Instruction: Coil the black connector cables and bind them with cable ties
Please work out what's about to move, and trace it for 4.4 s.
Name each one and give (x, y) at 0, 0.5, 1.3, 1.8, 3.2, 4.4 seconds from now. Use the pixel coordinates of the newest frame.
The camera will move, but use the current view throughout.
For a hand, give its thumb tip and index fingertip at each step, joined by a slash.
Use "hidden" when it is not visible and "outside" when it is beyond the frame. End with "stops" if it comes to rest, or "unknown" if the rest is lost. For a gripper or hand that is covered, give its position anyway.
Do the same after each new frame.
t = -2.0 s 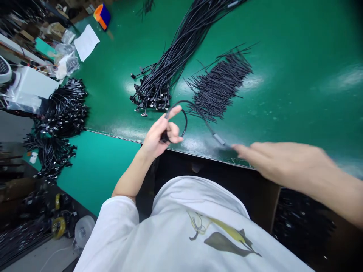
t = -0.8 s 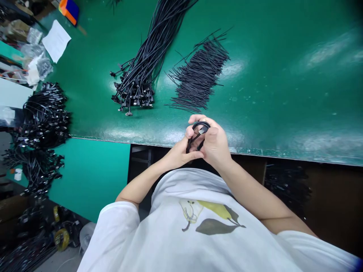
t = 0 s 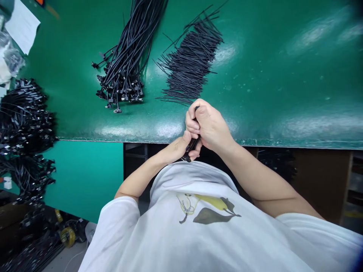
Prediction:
black connector cable: (193, 139) (198, 139) (185, 125) (194, 119) (181, 144) (190, 128)
left hand: (188, 129)/(197, 153) (202, 136)/(207, 143) (188, 125)/(194, 119) (190, 130)/(195, 116) (184, 131)/(197, 130) (198, 142)/(203, 130)
right hand: (202, 104)/(194, 118) (208, 96)/(203, 112) (225, 97)/(227, 97) (192, 137)/(186, 137) (183, 143)/(193, 151) (193, 128)/(191, 111)

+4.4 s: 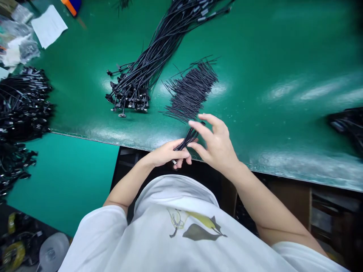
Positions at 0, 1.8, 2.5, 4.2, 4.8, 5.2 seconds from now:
black connector cable: hidden hidden hidden (115, 77) (203, 134) (179, 121)
left hand: (193, 154)/(197, 145) (119, 84)/(120, 85) (121, 61)/(128, 59) (98, 121)/(117, 121) (166, 149)/(172, 156) (145, 133)/(162, 131)

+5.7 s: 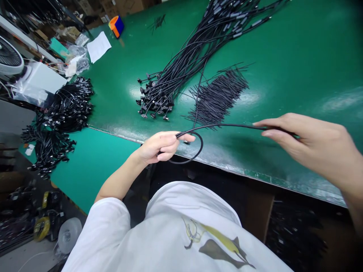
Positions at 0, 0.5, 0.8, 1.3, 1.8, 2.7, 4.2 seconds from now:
black connector cable: (201, 128) (194, 137) (204, 140) (210, 144) (211, 154) (221, 156) (197, 146)
left hand: (177, 134)/(191, 137) (187, 129)/(192, 135) (205, 145)/(201, 153) (212, 151)/(202, 150) (220, 167)/(216, 160) (232, 162)/(222, 174) (201, 142)/(205, 141)
right hand: (263, 135)/(255, 128) (226, 169)/(224, 174) (219, 142)/(216, 142) (228, 128)/(219, 138) (231, 128)/(219, 132) (233, 122)/(224, 136) (233, 124)/(233, 127)

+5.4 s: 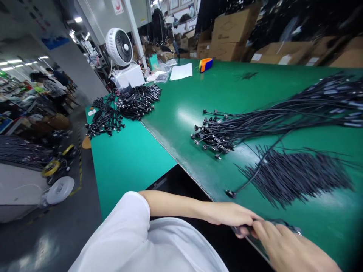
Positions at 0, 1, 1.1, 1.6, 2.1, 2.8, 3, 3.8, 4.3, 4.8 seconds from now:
black connector cable: (262, 229) (263, 219) (280, 237) (287, 223) (285, 224) hidden hidden hidden hidden hidden
black connector cable: (280, 139) (280, 139) (280, 139) (280, 139) (280, 139) (296, 136) (304, 140) (300, 109) (289, 210) (250, 170)
left hand: (251, 225)/(270, 226) (271, 218)/(273, 227) (271, 237)/(273, 250) (281, 233)/(287, 222) (270, 239)/(292, 219) (258, 187)/(252, 185) (283, 198)/(274, 202) (198, 131)/(195, 143) (261, 206)/(261, 222) (218, 157)/(228, 166)

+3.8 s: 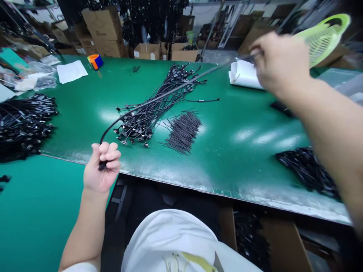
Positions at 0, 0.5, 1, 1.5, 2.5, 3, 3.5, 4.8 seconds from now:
black connector cable: (167, 93) (192, 154) (169, 142) (171, 167) (177, 175) (175, 184) (179, 182) (188, 191)
left hand: (105, 143)/(112, 155) (178, 173)/(184, 181) (142, 151)/(151, 155) (186, 171)/(186, 175) (185, 189)/(179, 183) (187, 177)/(184, 195) (188, 183)/(186, 183) (200, 185)/(202, 192)

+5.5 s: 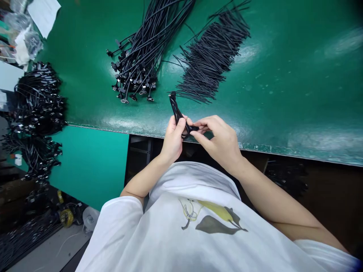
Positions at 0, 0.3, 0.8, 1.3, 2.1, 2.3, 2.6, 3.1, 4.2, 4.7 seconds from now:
black connector cable: (180, 119) (181, 119) (180, 111) (193, 116) (203, 132) (202, 131) (192, 117) (179, 114) (202, 120) (202, 128)
left hand: (184, 116)/(186, 119) (185, 116)/(185, 120) (183, 114)/(187, 110) (192, 125)/(194, 121) (206, 128)/(207, 139) (207, 132)/(208, 139) (194, 115)/(196, 123) (180, 113)/(187, 111) (200, 129)/(200, 129) (191, 123)/(203, 136)
right hand: (193, 131)/(193, 127) (193, 133)/(193, 127) (198, 128)/(192, 111) (200, 124)/(203, 109) (196, 111)/(200, 127) (194, 115)/(192, 121) (192, 125)/(197, 102) (188, 130)/(184, 129) (200, 119)/(196, 112) (213, 118)/(203, 113)

